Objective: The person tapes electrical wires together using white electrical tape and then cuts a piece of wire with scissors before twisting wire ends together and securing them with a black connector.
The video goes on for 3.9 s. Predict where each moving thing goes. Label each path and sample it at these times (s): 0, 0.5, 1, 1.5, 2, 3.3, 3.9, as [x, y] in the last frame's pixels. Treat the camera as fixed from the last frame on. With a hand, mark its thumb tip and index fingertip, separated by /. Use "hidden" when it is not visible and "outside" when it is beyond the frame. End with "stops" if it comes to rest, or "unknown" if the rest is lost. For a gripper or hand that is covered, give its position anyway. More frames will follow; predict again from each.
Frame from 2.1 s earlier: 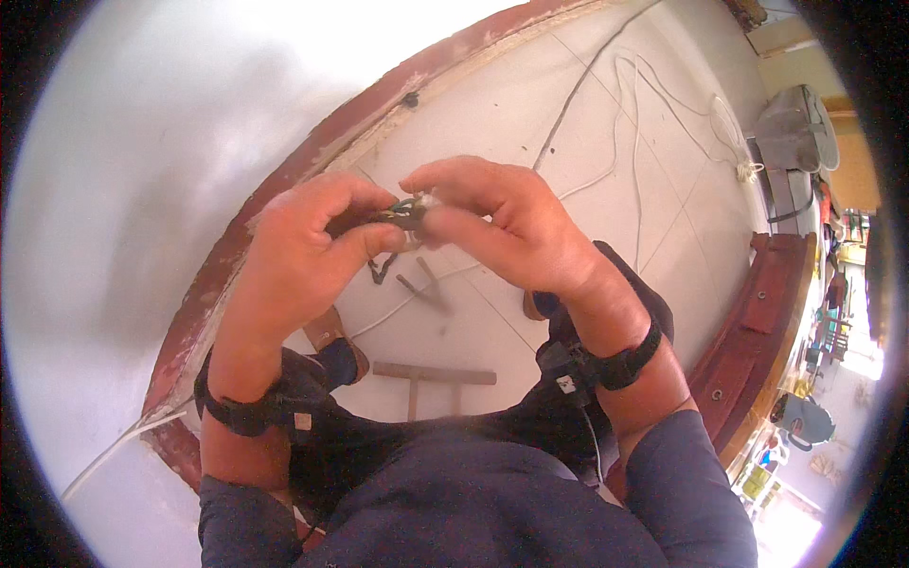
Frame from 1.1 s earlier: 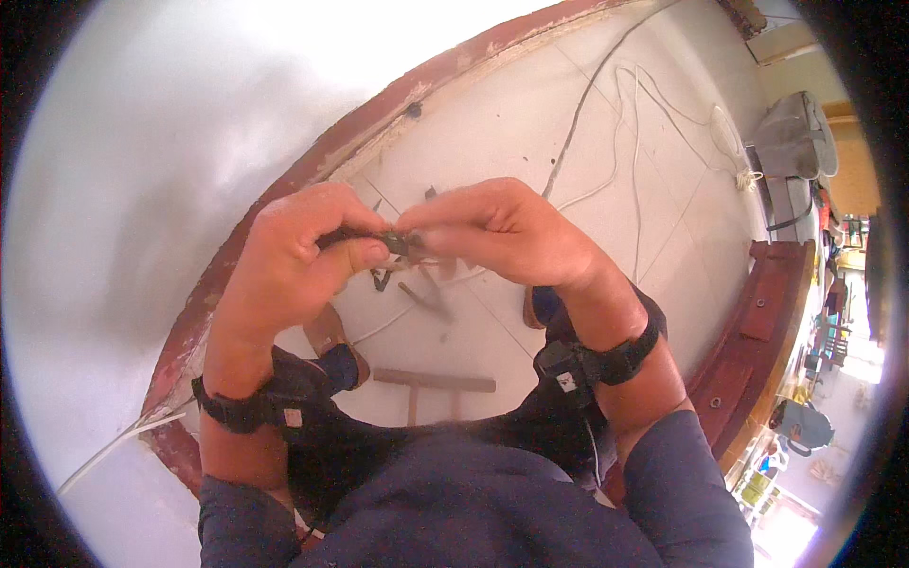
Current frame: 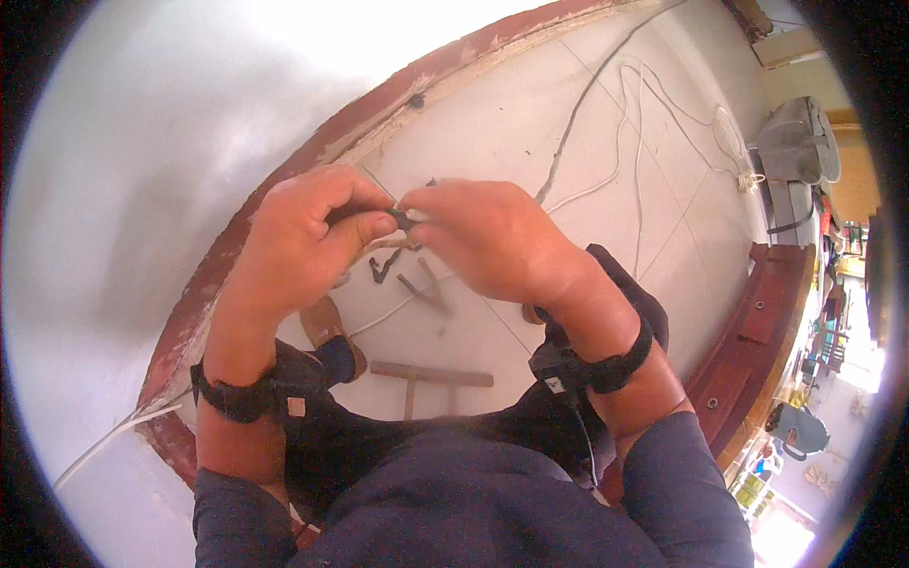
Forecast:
black and white spliced electrical cable bundle: [401, 220] [404, 219] [399, 215] [407, 174] [404, 174] [406, 221] [405, 234]
left hand: [376, 218]/[380, 207] [380, 219]/[382, 211] [378, 201]/[378, 184] [407, 241]/[399, 217] [374, 213]/[345, 190] [374, 231]/[391, 201] [387, 248]/[393, 230]
right hand: [411, 238]/[418, 212] [409, 238]/[425, 217] [408, 228]/[439, 222] [433, 182]/[443, 189] [427, 190]/[434, 202] [426, 243]/[424, 208] [430, 245]/[427, 222]

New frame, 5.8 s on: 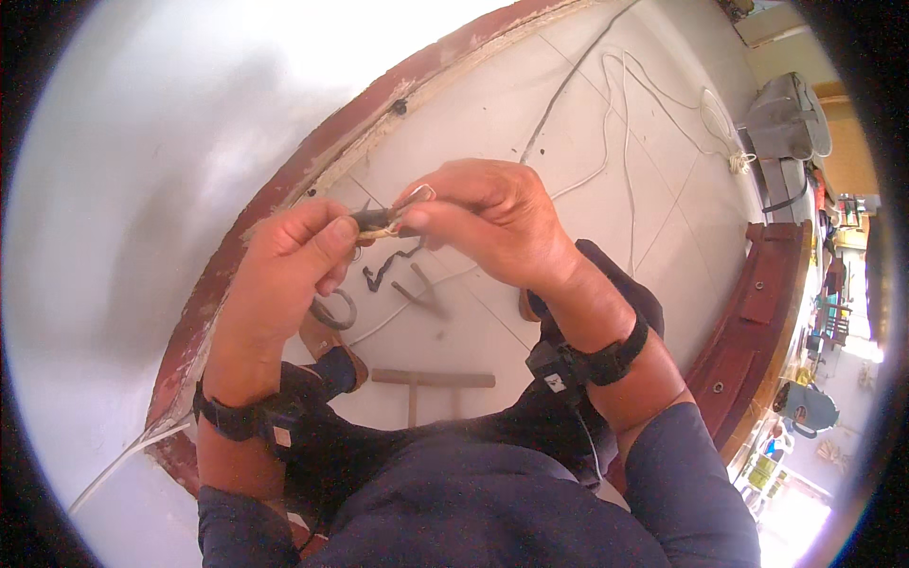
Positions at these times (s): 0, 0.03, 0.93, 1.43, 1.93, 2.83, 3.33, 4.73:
black and white spliced electrical cable bundle: [378, 222] [378, 221] [374, 225] [376, 246] [385, 249] [385, 248] [380, 244] [387, 242]
left hand: [348, 217]/[356, 229] [348, 217]/[356, 228] [343, 229]/[353, 230] [345, 245]/[358, 231] [355, 259]/[363, 240] [366, 260]/[379, 236] [365, 247]/[371, 232] [364, 235]/[371, 230]
right hand: [408, 215]/[405, 207] [409, 214]/[406, 206] [410, 216]/[390, 208] [420, 237]/[400, 225] [424, 255]/[401, 230] [396, 262]/[414, 261] [387, 243]/[401, 272] [391, 220]/[393, 260]

